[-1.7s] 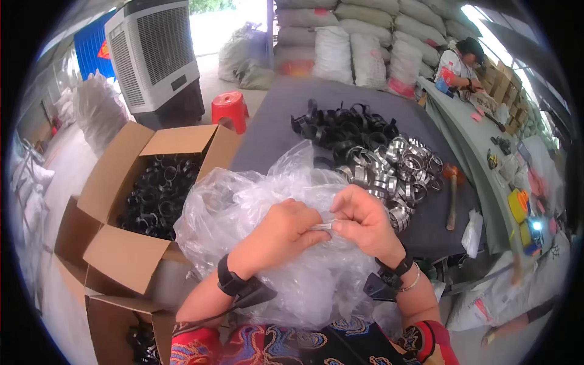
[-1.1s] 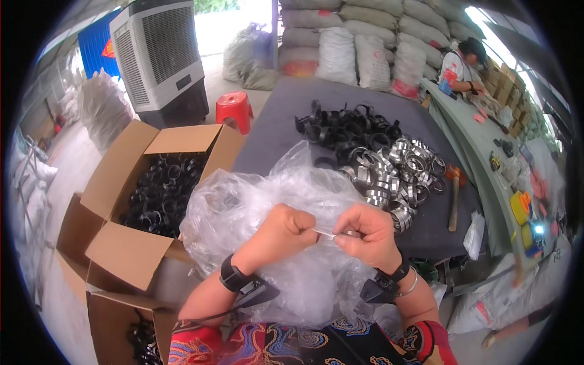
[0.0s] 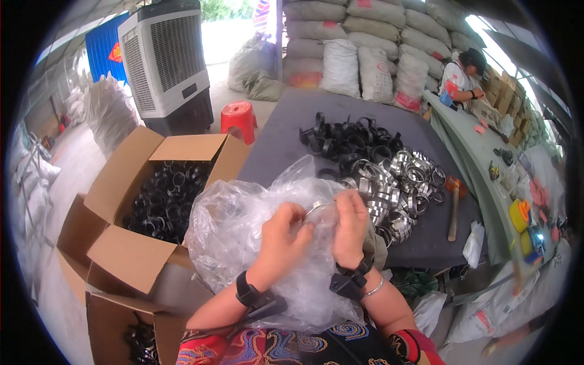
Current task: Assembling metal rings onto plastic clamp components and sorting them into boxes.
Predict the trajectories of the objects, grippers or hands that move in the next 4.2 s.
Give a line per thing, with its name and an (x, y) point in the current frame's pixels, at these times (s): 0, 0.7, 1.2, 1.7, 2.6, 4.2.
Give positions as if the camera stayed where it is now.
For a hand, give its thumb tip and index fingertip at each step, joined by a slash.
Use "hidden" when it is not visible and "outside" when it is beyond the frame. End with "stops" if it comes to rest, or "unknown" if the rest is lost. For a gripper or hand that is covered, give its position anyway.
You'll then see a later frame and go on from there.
clear plastic bag: (274, 242) (270, 248) (289, 242) (290, 245) (280, 268) (278, 284)
grey-green woven sack: (375, 246) (375, 246) hidden hidden (341, 226) (316, 216)
silver metal ring: (320, 215) (284, 180) hidden hidden hidden hidden
left hand: (308, 223)/(301, 224) (278, 185)/(286, 185) (310, 216)/(308, 195) (263, 226)/(255, 199) (251, 246)/(253, 238) (270, 247)/(274, 239)
right hand: (343, 194)/(334, 203) (285, 229)/(283, 227) (347, 192)/(343, 191) (340, 211)/(357, 182) (310, 267)/(311, 255) (282, 275)/(274, 259)

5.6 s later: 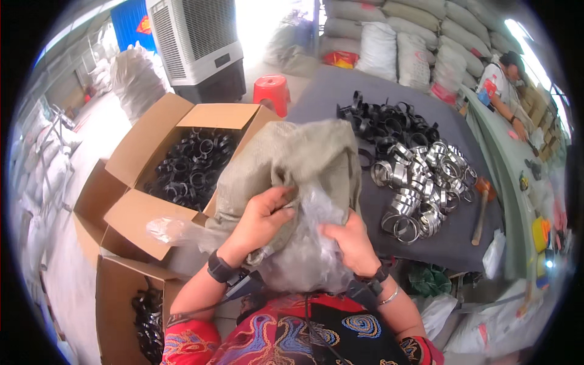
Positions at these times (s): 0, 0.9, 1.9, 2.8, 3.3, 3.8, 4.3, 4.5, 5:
clear plastic bag: (306, 246) (276, 253) (252, 266) (237, 289) (347, 275) (426, 256) hidden (498, 343) hidden
grey-green woven sack: (287, 173) (275, 182) (269, 185) (247, 148) (390, 143) (493, 223) (512, 352) (503, 340) (507, 340)
left hand: (291, 213)/(295, 197) (247, 233)/(223, 191) (210, 204)/(211, 197) (199, 217)/(194, 198) (293, 208)/(287, 164) (347, 169)/(358, 149) (315, 106)/(321, 105) (279, 112)/(285, 111) (226, 139)/(229, 137)
right hand: (320, 226)/(323, 204) (302, 162)/(294, 150) (264, 200)/(276, 178) (261, 269)/(279, 220) (386, 230)/(413, 195) (466, 271)/(483, 262) (491, 335)/(499, 330) (488, 329)/(494, 325) (501, 313)/(504, 310)

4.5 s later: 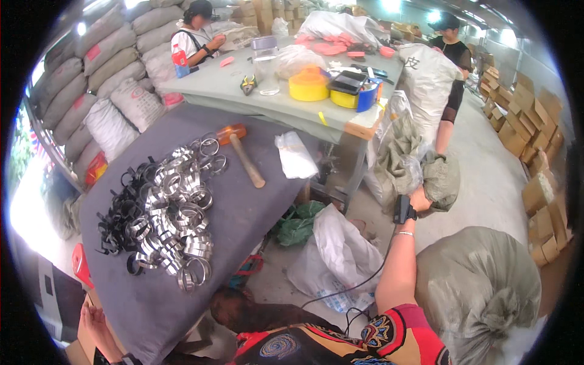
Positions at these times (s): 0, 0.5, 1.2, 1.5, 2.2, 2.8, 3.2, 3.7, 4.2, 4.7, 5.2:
grey-green woven sack: (411, 164) (419, 148) hidden hidden hidden hidden hidden hidden hidden hidden hidden
pile of silver metal rings: (178, 210) (178, 210) (178, 210) (178, 210) (179, 209) (181, 199) (189, 177) stops
black plastic clamp: (135, 264) (135, 264) (135, 264) (135, 264) (135, 264) (135, 264) (135, 264) (135, 264) (124, 256) (127, 279) (153, 323)
silver metal ring: hidden hidden hidden hidden hidden hidden hidden (167, 220) (168, 219) (165, 223) (174, 246)
left hand: (85, 307)/(86, 299) (100, 349)/(100, 345) (108, 338)/(109, 333) (136, 349)/(138, 346) (157, 326)/(157, 324) (185, 250)/(152, 229) (204, 211)/(177, 193) (165, 245)/(158, 237) (141, 261)/(138, 255) (136, 291)/(141, 294) (161, 340)/(171, 344)
right hand: (384, 182)/(385, 173) (383, 150)/(382, 145) (374, 172)/(368, 177) (219, 237)/(215, 216) (195, 271)/(181, 237) (199, 257)/(188, 226) (217, 216)/(207, 186) (222, 207)/(211, 172) (183, 233)/(179, 225) (179, 230)/(179, 228) (181, 252)/(174, 227)

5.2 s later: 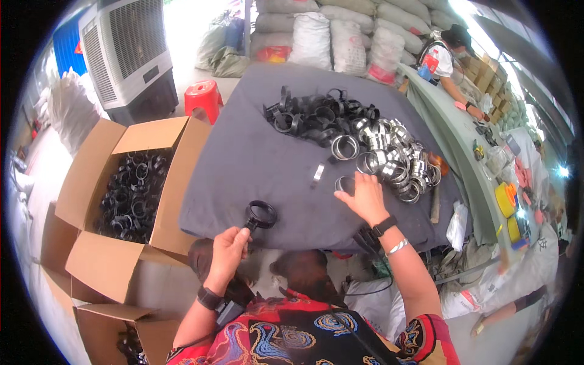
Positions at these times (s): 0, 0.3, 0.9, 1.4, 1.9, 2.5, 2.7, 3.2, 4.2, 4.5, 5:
black plastic clamp: (261, 214) (257, 221) (253, 226) (254, 225) (250, 230) (248, 197) (247, 186) (246, 160) (276, 128) stops
silver metal ring: (346, 186) (346, 184) (311, 203) (311, 205) (251, 228) (252, 196) (253, 187) (254, 164) (277, 128) stops
black plastic clamp: hidden hidden hidden hidden hidden hidden hidden hidden (293, 190) (267, 224) (268, 196)
silver metal ring: hidden hidden (348, 186) (348, 186) (348, 186) (348, 186) (348, 186) (348, 186) (348, 186) (347, 183) (295, 207)
left hand: (244, 230)/(248, 242) (245, 241)/(249, 252) (241, 245)/(246, 255) (242, 244)/(247, 254) (245, 244)/(250, 255) (245, 251)/(250, 257) (244, 251)/(250, 257) (216, 216)/(212, 202) (264, 215)/(256, 199) (262, 245)/(260, 251) (275, 219)/(273, 217)
right hand: (341, 194)/(355, 174) (338, 196)/(353, 169) (324, 195)/(316, 195) (307, 219)/(312, 191) (271, 234)/(243, 220) (234, 240)/(226, 216) (230, 237)/(225, 213) (250, 180)/(250, 156) (311, 183)/(304, 183) (330, 189)/(345, 181) (302, 223)/(307, 221)

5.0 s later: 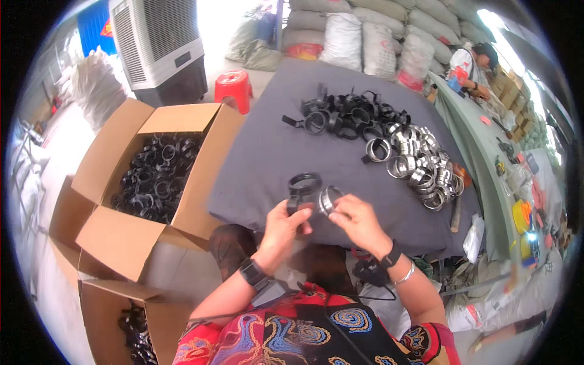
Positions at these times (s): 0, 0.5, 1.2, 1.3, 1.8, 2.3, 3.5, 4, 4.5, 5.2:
black plastic clamp: (304, 186) (293, 182) (277, 202) (280, 211) (282, 214) (281, 225) (279, 224) hidden hidden (292, 161)
silver metal ring: (329, 200) (304, 210) (318, 207) (326, 206) (321, 207) (277, 209) (277, 214) hidden hidden (294, 159)
left hand: (308, 210)/(307, 207) (290, 212)/(283, 213) (260, 219)/(265, 231) (266, 229)/(269, 239) (270, 234)/(271, 245) (272, 234)/(272, 245) (273, 235)/(273, 245) (270, 237)/(272, 245) (266, 236)/(269, 243) (285, 173)/(274, 179)
right hand: (334, 216)/(339, 215) (355, 201)/(360, 193) (330, 213)/(327, 209) (335, 207)/(332, 205) (328, 221)/(313, 194) (287, 220)/(259, 204) (290, 230)/(269, 207) (258, 223)/(255, 201) (254, 220)/(253, 200) (323, 136)/(324, 131)

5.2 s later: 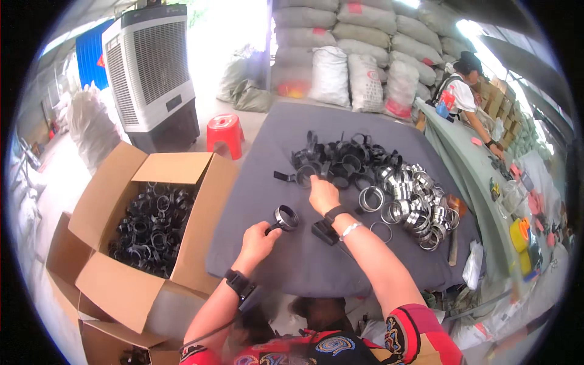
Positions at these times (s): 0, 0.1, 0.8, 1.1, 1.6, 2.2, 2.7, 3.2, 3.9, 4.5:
black plastic clamp: (286, 218) (283, 216) (278, 201) stops
silver metal ring: (287, 216) (285, 214) (279, 200) stops
black plastic clamp: hidden hidden (341, 182) (309, 253) (285, 263) (283, 272) (286, 277) (282, 278) (284, 240) (286, 209)
silver metal ring: (381, 233) (381, 233) (381, 233) (381, 233) (377, 228) (366, 250) (284, 278) (279, 276) (285, 237) (289, 208)
left hand: (280, 231)/(269, 236) (275, 227)/(265, 232) (284, 240)/(282, 228) (302, 246)/(322, 253) (281, 279)/(282, 294) (269, 289)/(270, 298) (276, 290)/(278, 300) (276, 292)/(279, 298) (272, 292)/(272, 302) (273, 215)/(264, 215)
right hand: (315, 188)/(316, 182) (320, 182)/(322, 176) (349, 181)/(349, 179) (323, 261)/(325, 260) (367, 235)/(388, 226) (356, 259)/(374, 240) (301, 281)/(277, 268) (278, 285)/(267, 266) (260, 274)/(255, 256) (327, 243)/(331, 240)

